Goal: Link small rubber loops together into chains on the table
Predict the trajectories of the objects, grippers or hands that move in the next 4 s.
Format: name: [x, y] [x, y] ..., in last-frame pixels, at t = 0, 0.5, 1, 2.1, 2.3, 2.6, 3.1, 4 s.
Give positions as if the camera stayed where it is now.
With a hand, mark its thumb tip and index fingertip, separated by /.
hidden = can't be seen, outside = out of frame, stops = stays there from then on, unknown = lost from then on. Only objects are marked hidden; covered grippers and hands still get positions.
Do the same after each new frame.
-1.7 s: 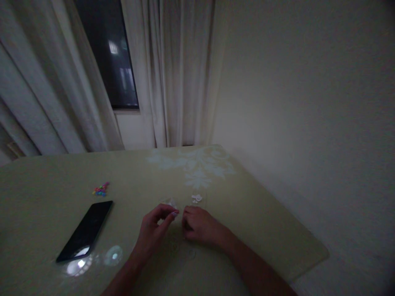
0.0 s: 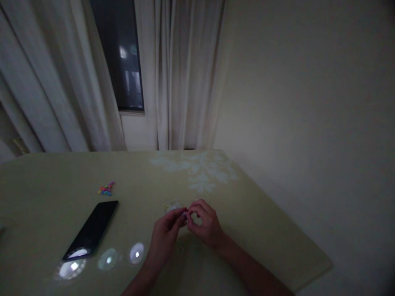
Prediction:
bunch of pale rubber loops: hidden hidden hidden [183, 224] [182, 221] [182, 220] [174, 210] [180, 220]
left hand: [185, 215]/[186, 210] [169, 217]/[168, 196] [180, 231]/[185, 238] [183, 224]/[184, 223] [182, 222]/[181, 222] [182, 220]/[182, 215] [174, 211]/[172, 208] [181, 220]/[181, 218]
right hand: [188, 216]/[186, 215] [174, 200]/[174, 201] [193, 213]/[192, 212] [188, 221]/[188, 219] [186, 214]/[188, 215] [185, 218]/[184, 219] [171, 236]/[170, 231] [184, 214]/[187, 217]

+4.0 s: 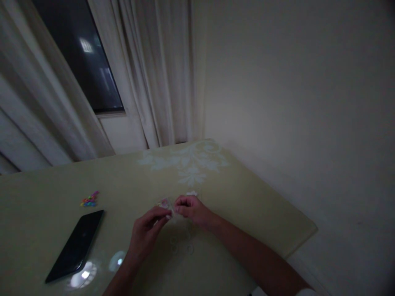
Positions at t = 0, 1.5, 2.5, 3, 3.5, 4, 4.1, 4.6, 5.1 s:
bunch of pale rubber loops: [169, 216] [170, 216] [176, 220] [172, 215] [156, 209] hidden hidden hidden hidden
left hand: [170, 217]/[171, 214] [170, 216]/[171, 213] [173, 219]/[175, 218] [171, 214]/[171, 215] [154, 210]/[159, 210] [154, 218]/[167, 205] [158, 219]/[172, 207] [174, 224]/[180, 226] [178, 220]/[182, 217]
right hand: [172, 210]/[177, 212] [190, 228]/[187, 226] [177, 220]/[178, 216] [175, 215]/[176, 214] [178, 202]/[180, 202] [184, 209]/[182, 208] [183, 210]/[182, 209] [186, 210]/[186, 210] [190, 217]/[189, 216]

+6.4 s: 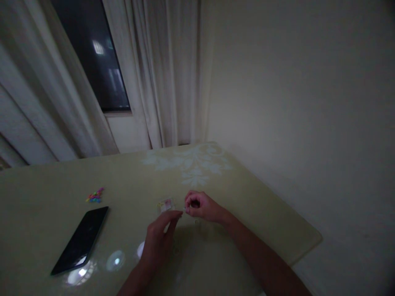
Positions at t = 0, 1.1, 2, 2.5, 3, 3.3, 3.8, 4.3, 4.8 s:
bunch of light green rubber loops: [183, 213] [169, 211] [177, 218] [171, 212] [176, 218] [176, 218] [164, 207] [166, 211] [173, 216]
left hand: [177, 217]/[182, 215] [169, 212]/[168, 208] [175, 217]/[180, 212] [171, 213]/[172, 209] [176, 217]/[178, 214] [176, 218]/[179, 212] [165, 209]/[165, 204] [165, 211]/[168, 206] [170, 215]/[174, 211]
right hand: [184, 213]/[188, 211] [182, 234]/[182, 226] [182, 216]/[183, 214] [194, 224]/[192, 221] [186, 223]/[184, 220] [176, 221]/[181, 219] [173, 244]/[172, 238] [172, 242]/[172, 237] [174, 215]/[178, 218]

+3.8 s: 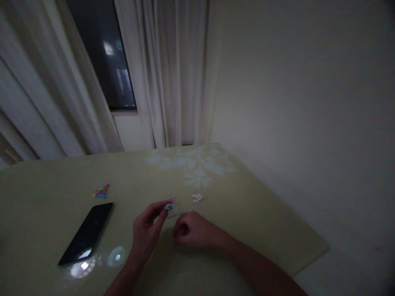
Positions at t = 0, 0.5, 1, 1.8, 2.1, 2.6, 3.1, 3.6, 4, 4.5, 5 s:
bunch of light green rubber loops: [168, 207] [169, 211] [176, 216] [169, 210] [169, 209] [170, 210] [180, 217] [176, 211] [176, 212] [177, 204] hidden
left hand: [168, 209]/[168, 204] [168, 211]/[171, 206] [173, 216]/[177, 212] [171, 209]/[170, 206] [171, 210]/[170, 206] [171, 211]/[172, 208] [177, 219]/[182, 215] [176, 213]/[177, 209] [177, 213]/[179, 208] [169, 225]/[172, 227] [169, 232]/[173, 232]
right hand: [175, 244]/[174, 239] [174, 242]/[174, 238] [177, 216]/[181, 219] [181, 257]/[180, 250] [182, 250]/[180, 243] [182, 242]/[180, 238] [181, 216]/[184, 215] [177, 215]/[178, 211] [179, 215]/[178, 216] [179, 206]/[179, 205] [175, 209]/[175, 211]

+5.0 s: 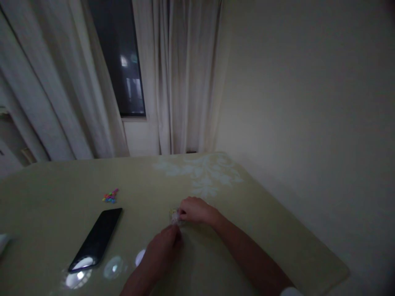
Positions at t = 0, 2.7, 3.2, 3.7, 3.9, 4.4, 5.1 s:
small clear plastic box of rubber loops: [176, 216] [176, 216] [176, 216] [177, 218] [180, 221] [185, 229] [189, 225]
clear plastic lid with white pieces: [206, 207] [206, 207] [206, 207] [206, 207] [206, 207] [190, 223] [189, 221]
left hand: [176, 242]/[180, 242] [174, 221]/[175, 220] [174, 218]/[175, 215] [175, 226]/[171, 205] [175, 229]/[173, 207] [182, 237]/[184, 212] [185, 232]/[190, 217]

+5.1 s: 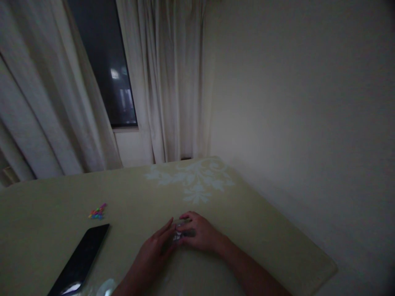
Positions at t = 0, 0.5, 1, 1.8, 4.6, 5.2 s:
small clear plastic box of rubber loops: [180, 236] [199, 214] [214, 197] stops
clear plastic lid with white pieces: [180, 232] [199, 210] [214, 194] stops
left hand: [177, 244]/[182, 227] [181, 246]/[187, 230] [176, 247]/[185, 239] [175, 253]/[185, 235] [175, 249]/[185, 237] [176, 253]/[185, 237]
right hand: [178, 246]/[176, 230] [204, 205]/[200, 195] [175, 245]/[166, 225] [173, 258]/[168, 253] [175, 257]/[167, 251] [174, 257]/[164, 251]

